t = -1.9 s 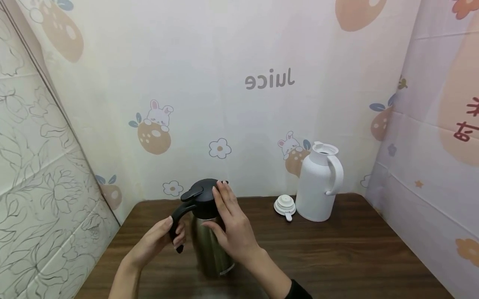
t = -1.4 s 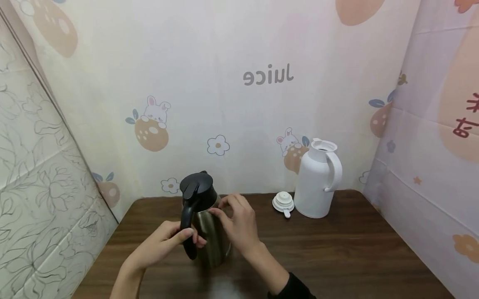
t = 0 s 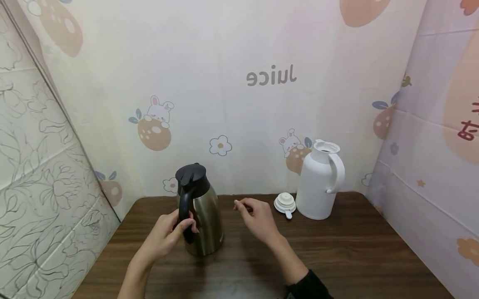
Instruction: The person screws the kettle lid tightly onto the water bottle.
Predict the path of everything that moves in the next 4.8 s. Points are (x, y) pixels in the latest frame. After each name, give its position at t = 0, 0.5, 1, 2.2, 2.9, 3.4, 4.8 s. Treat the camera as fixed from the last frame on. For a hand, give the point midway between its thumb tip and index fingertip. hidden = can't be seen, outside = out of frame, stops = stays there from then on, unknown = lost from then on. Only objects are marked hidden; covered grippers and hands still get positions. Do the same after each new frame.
steel thermos with black lid: (201, 213) (195, 203) (191, 192) (189, 185) stops
left hand: (198, 224) (195, 210) (192, 196) (186, 188) (195, 178) (235, 196) (245, 233)
right hand: (243, 208) (255, 213) (263, 211) (281, 202) (286, 198) (287, 198) (284, 204)

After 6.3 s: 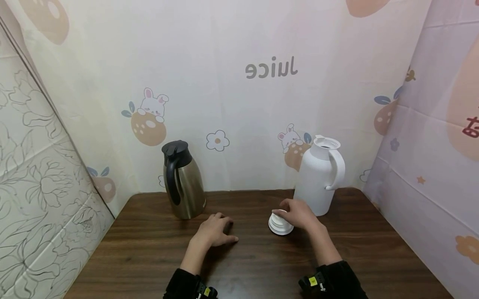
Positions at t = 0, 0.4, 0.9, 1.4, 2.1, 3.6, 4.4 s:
white thermos lid: (281, 223) (278, 224) (276, 224) (272, 224) (271, 212) (299, 192) (351, 201)
right hand: (285, 210) (283, 211) (279, 214) (272, 223) (272, 207) (305, 176) (360, 184)

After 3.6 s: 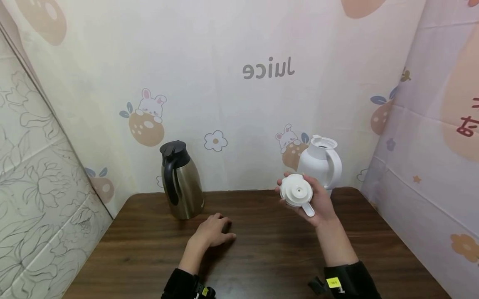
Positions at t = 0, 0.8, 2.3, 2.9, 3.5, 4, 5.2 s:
white thermos jug: (316, 172) (316, 172) (318, 177) (316, 179) (318, 187) (314, 190) (290, 202)
white thermos lid: (296, 191) (348, 200) (380, 196) (377, 196) stops
left hand: (240, 230) (242, 226) (347, 181) (351, 180) (330, 180) (315, 178) (278, 187)
right hand: (302, 175) (356, 183) (395, 182) (393, 181) unknown

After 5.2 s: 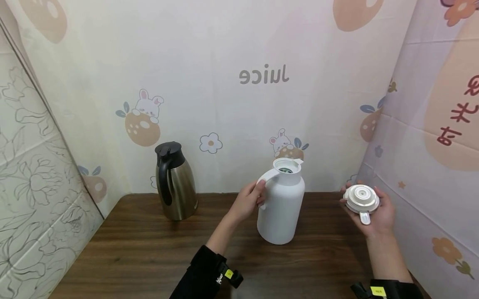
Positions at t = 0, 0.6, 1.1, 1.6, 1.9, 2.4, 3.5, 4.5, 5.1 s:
white thermos jug: (281, 203) (266, 210) (257, 212) stops
white thermos lid: (362, 199) (360, 199) (359, 199) (356, 199) (353, 197) (350, 196) (296, 162) (259, 162) (253, 168)
left hand: (271, 189) (251, 193) (239, 195) (237, 193) (237, 192) (234, 192) stops
right hand: (375, 184) (373, 184) (372, 184) (369, 184) (365, 182) (362, 181) (301, 149) (254, 158) (247, 167)

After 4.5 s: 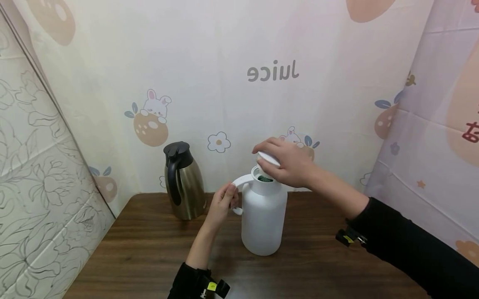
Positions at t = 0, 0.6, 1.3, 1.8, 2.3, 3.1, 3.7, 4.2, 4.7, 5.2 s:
white thermos lid: (269, 162) (263, 169) (263, 173) (262, 172) (260, 172) (256, 170) (258, 169) (263, 171) (261, 171) (259, 171)
right hand: (263, 158) (257, 168) (257, 174) (255, 175) (255, 173) (257, 166) (256, 164) (255, 172) stops

